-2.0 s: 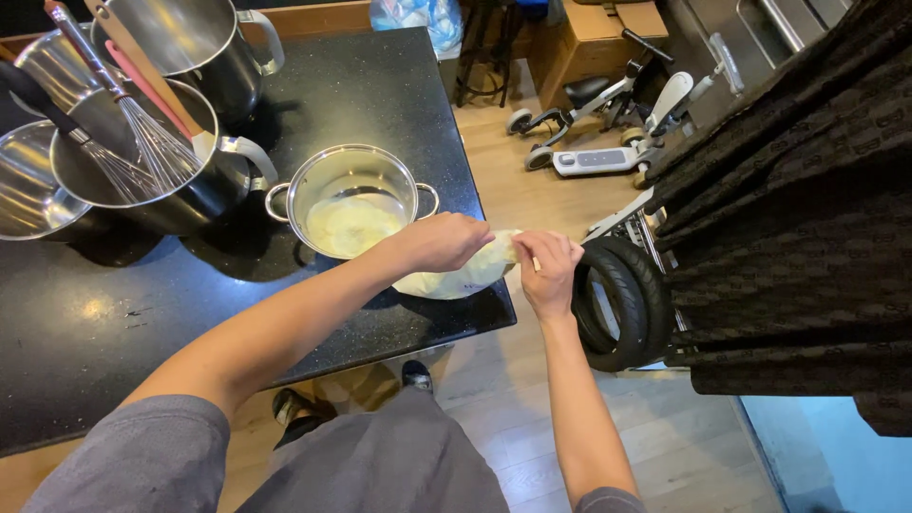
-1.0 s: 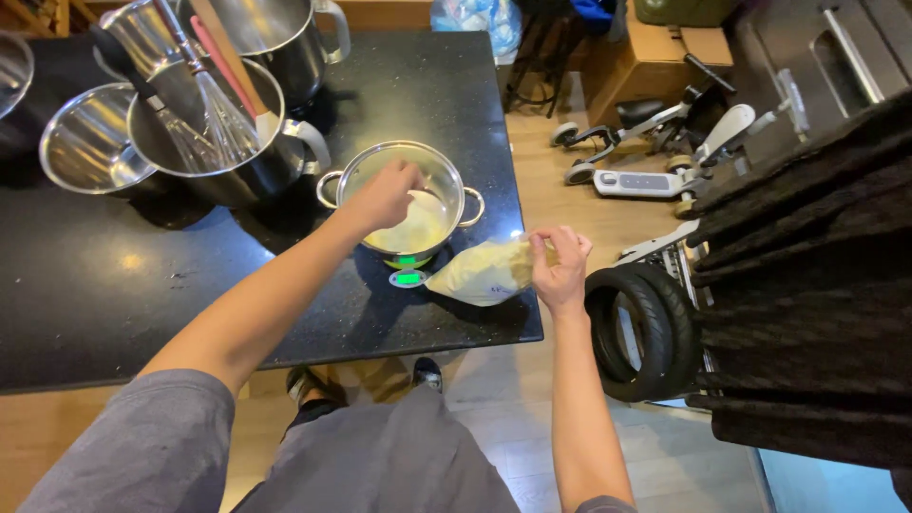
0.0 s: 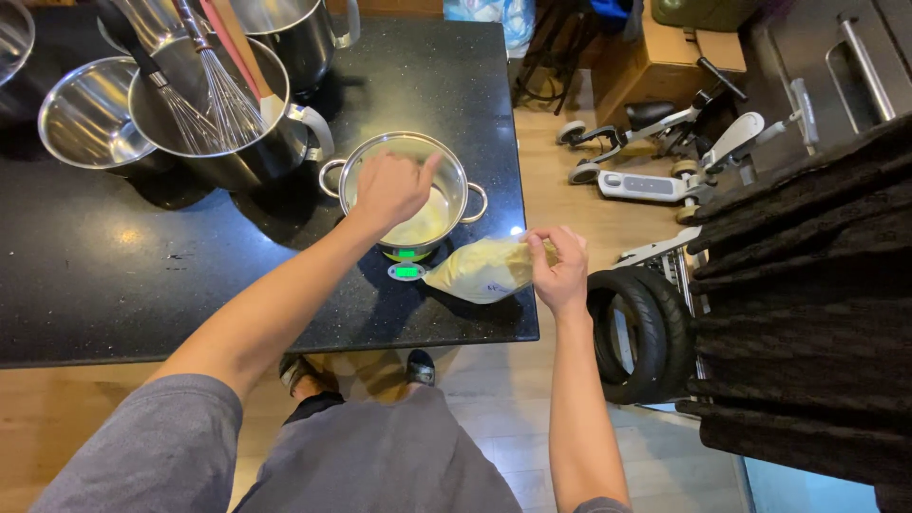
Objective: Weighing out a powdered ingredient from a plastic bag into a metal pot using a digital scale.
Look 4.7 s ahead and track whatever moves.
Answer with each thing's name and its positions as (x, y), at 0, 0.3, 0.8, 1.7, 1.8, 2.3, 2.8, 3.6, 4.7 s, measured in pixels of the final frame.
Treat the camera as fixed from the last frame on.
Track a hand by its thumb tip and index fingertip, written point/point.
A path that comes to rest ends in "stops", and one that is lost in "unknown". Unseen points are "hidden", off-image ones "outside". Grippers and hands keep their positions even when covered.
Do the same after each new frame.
plastic bag of pale yellow powder: (482, 271) (483, 270) (486, 269) (486, 269) (486, 269) (485, 269) (488, 281) (482, 269) (241, 436)
left hand: (433, 163)/(414, 178) (429, 162)/(409, 187) (432, 168)/(422, 182) (426, 164)/(415, 177) (420, 183)/(423, 172) (418, 171)/(413, 178) (534, 237)/(518, 216) (420, 177)/(410, 174) (216, 407)/(221, 405)
right hand: (532, 236)/(530, 240) (531, 237)/(529, 240) (534, 234)/(531, 237) (531, 234)/(528, 237) (531, 233)/(527, 236) (530, 232)/(527, 235) (533, 236)/(529, 235) (529, 235)/(527, 238) (274, 373)/(285, 377)

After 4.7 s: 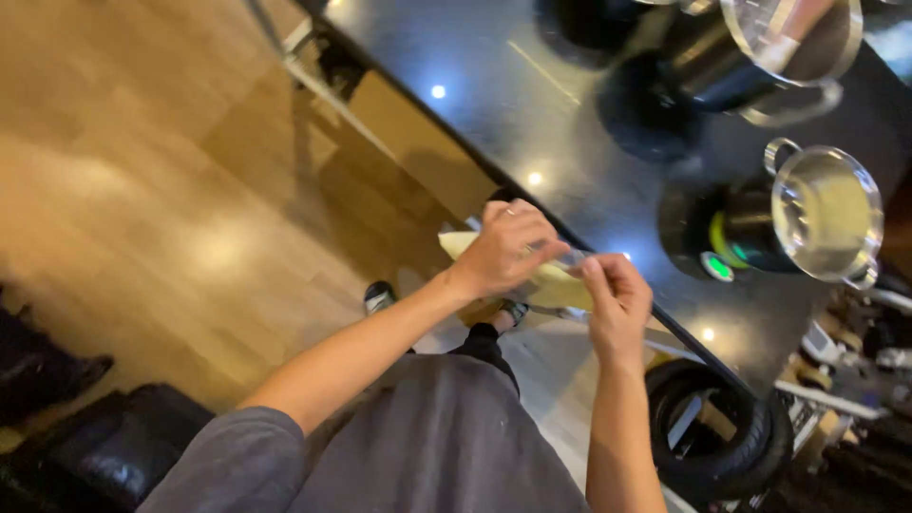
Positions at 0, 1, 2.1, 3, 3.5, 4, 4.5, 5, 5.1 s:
plastic bag of pale yellow powder: (530, 281) (383, 208) (512, 247) (516, 150) (512, 121) hidden hidden hidden hidden
left hand: (564, 252)/(554, 252) (426, 193)/(424, 201) (473, 132)/(470, 113) (452, 100)/(450, 104) (457, 71)/(456, 71) (423, 109)/(398, 73) (551, 168)/(547, 149) (714, 228)/(710, 214) (730, 217)/(725, 203)
right hand: (589, 263)/(584, 270) (429, 220)/(423, 206) (568, 229)/(559, 225) (550, 140)/(552, 138) (512, 146)/(514, 145) (476, 146)/(484, 150) (591, 202)/(582, 202) (796, 281)/(793, 275) (811, 272)/(812, 264)

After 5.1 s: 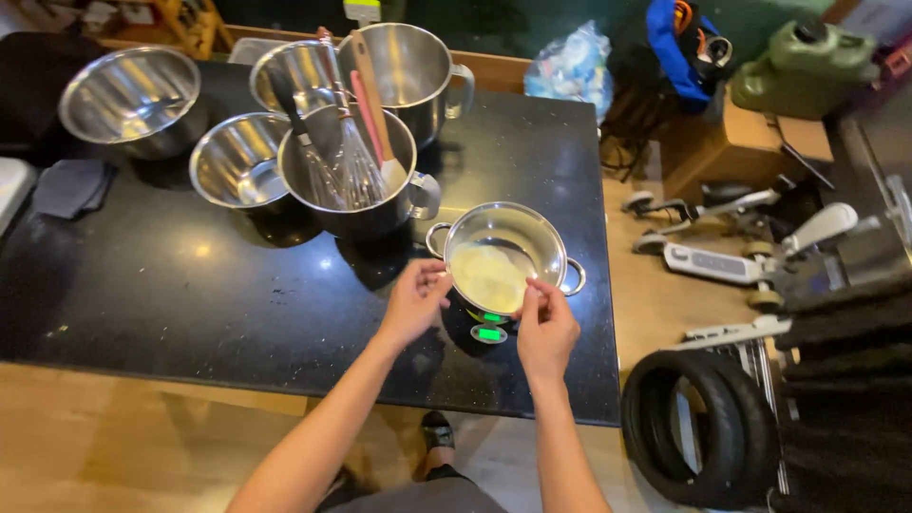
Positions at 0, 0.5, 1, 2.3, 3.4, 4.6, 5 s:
steel-handled whisk: (349, 134) (349, 134) (348, 99) (143, 255) outside outside outside
pink spatula and wooden-handled white spatula: (375, 117) (375, 117) (375, 117) (375, 117) (375, 117) (420, 91) (148, 229)
left hand: (447, 280)/(441, 268) (381, 176)/(364, 165) (423, 181)/(380, 164) (173, 288)/(166, 270) (63, 273)/(39, 271) (257, 232)/(256, 228) (164, 219)/(187, 225)
right hand: (527, 293)/(528, 282) (481, 270)/(483, 257) (470, 267)/(469, 255) (452, 298)/(446, 290) (111, 205)/(91, 182) (397, 96)/(403, 94) (158, 236)/(159, 223)

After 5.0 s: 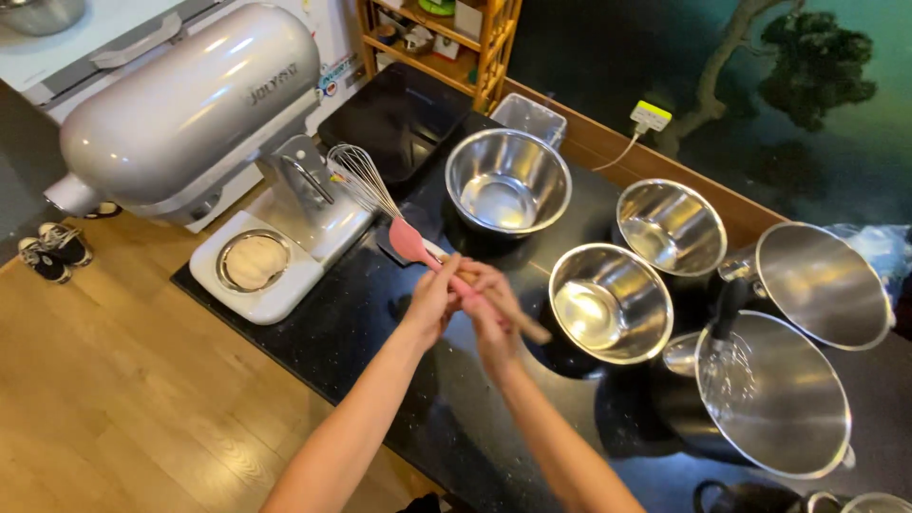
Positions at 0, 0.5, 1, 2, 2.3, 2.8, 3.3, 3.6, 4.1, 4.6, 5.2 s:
pink spatula and wooden-handled white spatula: (449, 274) (381, 198) (372, 176) stops
black-handled whisk: (720, 339) (720, 339) (720, 339) (757, 341) outside outside (749, 428) (570, 394) (516, 372) (528, 369) (533, 393)
wire whisk attachment for stand mixer: (731, 379) (731, 379) (731, 379) (731, 379) (731, 379) (679, 337) (409, 251) (299, 259) (314, 246) (328, 230) (320, 236)
left hand: (452, 259)/(464, 270) (392, 193)/(385, 197) (420, 184)/(397, 198) (532, 315)/(519, 318) (641, 334)/(628, 318) (679, 364)/(666, 326) (410, 239)/(398, 210) (292, 246)/(284, 238) (307, 251)/(300, 226) (328, 246)/(314, 214) (307, 238)/(293, 217)
right hand: (473, 297)/(478, 285) (451, 303)/(444, 301) (514, 391)/(508, 388) (727, 336)/(739, 325) outside outside (796, 454)/(772, 426) (588, 387)/(588, 368) (526, 373)/(528, 358) (532, 372)/(532, 359) (541, 395)/(541, 384)

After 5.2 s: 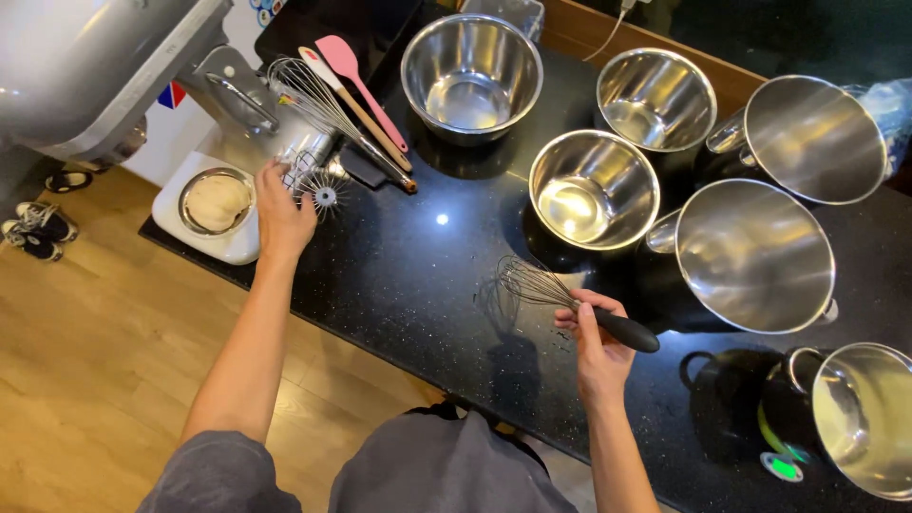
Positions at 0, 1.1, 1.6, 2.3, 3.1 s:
small two-handled steel pot: (862, 420) (862, 420) (851, 383) (753, 426) (744, 413)
black-handled whisk: (579, 305) outside outside (806, 441) (755, 437)
wire whisk attachment for stand mixer: (316, 185) hidden hidden hidden (405, 188)
left hand: (303, 190)/(282, 169) (694, 367)/(690, 360) (736, 345)/(742, 349) (595, 403)/(613, 386) (603, 362)/(608, 370)
right hand: (584, 306)/(581, 295) outside outside (892, 453)/(841, 429) (761, 442)/(805, 425)

